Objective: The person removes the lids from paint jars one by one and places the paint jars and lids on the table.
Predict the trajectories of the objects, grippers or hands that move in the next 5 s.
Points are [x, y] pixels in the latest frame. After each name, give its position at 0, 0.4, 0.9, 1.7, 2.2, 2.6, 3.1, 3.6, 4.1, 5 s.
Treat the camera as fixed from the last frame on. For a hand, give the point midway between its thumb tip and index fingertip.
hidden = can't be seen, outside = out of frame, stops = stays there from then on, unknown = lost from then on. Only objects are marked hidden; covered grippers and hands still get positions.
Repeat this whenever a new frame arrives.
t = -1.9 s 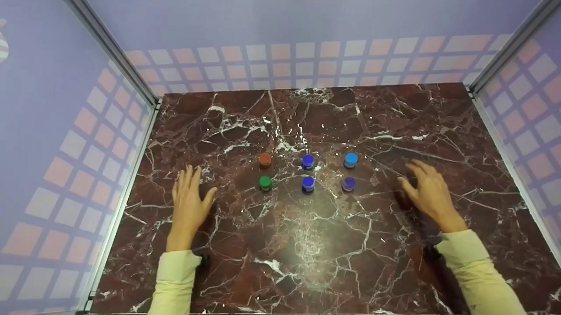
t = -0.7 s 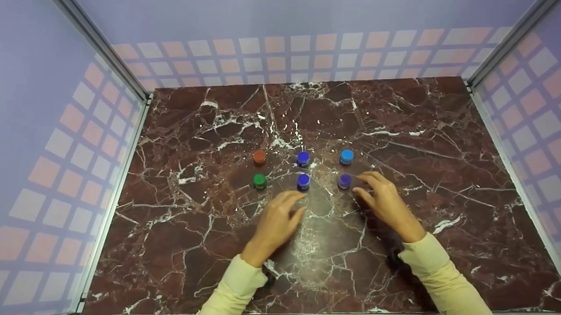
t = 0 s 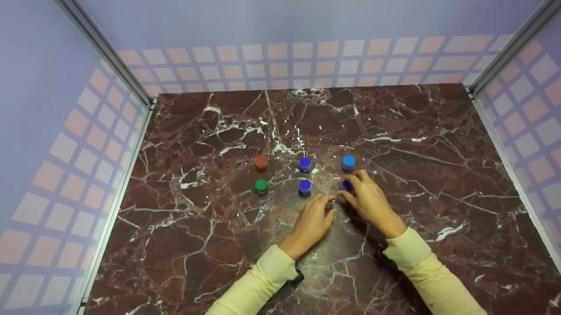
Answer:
purple paint jar: [346, 187] [344, 190] [332, 205] [306, 224] [299, 224] [299, 223] [298, 222] hidden hidden [297, 224]
purple paint jar lid: [347, 184] [345, 187] [333, 203] [307, 222] [299, 222] [299, 220] [298, 220] hidden hidden [298, 223]
left hand: [332, 200] [330, 200] [321, 208] [302, 220] [294, 221] [295, 219] [297, 220] stops
right hand: [339, 180] [338, 185] [326, 199] [302, 217] [296, 218] [297, 216] [296, 217] [294, 220] [297, 226] [303, 212]

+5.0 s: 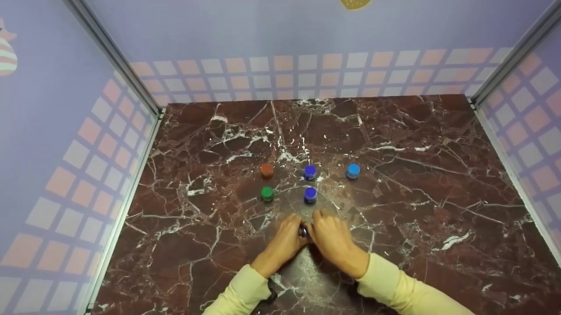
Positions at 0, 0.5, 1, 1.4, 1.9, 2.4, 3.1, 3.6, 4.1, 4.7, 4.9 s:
right hand: [308, 219] [303, 224] [300, 227] [302, 232] [308, 224] [309, 212] [303, 224] [303, 229] [313, 217] [308, 216] [302, 221]

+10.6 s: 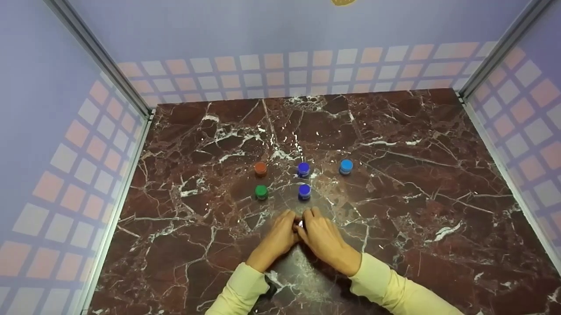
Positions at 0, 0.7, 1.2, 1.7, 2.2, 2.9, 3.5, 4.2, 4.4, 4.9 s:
right hand: [299, 219] [296, 223] [294, 228] [301, 222] [308, 207] [298, 220] [299, 223] stops

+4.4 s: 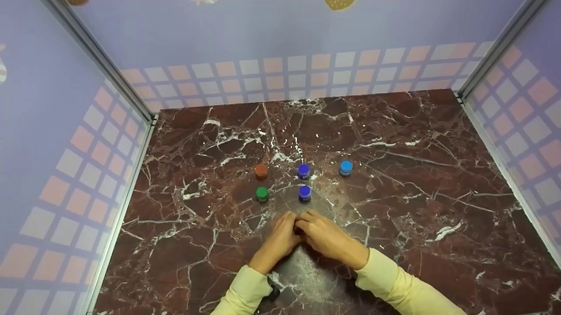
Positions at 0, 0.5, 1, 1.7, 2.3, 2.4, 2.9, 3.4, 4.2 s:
purple paint jar: hidden [304, 230] [304, 229] [305, 229] [308, 228] [309, 229] [323, 227] [338, 225] [361, 217]
purple paint jar lid: hidden [305, 227] [323, 223] [342, 220] [364, 211] [367, 209] [384, 206] [399, 205] [414, 204]
left hand: [300, 227] [302, 228] [303, 227] [305, 228] [307, 227] [309, 227] [321, 225] [337, 222] [358, 215]
right hand: [298, 227] [302, 225] [317, 219] [340, 217] [362, 207] [365, 205] [381, 201] [396, 200] [411, 198]

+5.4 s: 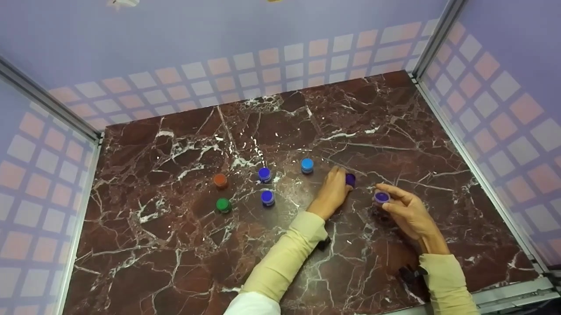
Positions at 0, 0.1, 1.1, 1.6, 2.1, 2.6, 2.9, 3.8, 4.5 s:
purple paint jar: [350, 180] [351, 178] [352, 161] stops
purple paint jar lid: [381, 197] [382, 197] [381, 198] [381, 193] [378, 188] [369, 182] [366, 176] [359, 173] [357, 174]
left hand: [346, 177] [347, 175] [349, 158] [349, 154] [345, 155] [341, 156] [333, 152] [306, 159] [306, 159]
right hand: [378, 192] [378, 191] [376, 195] [375, 191] [372, 185] [363, 179] [360, 173] [354, 170] [352, 171]

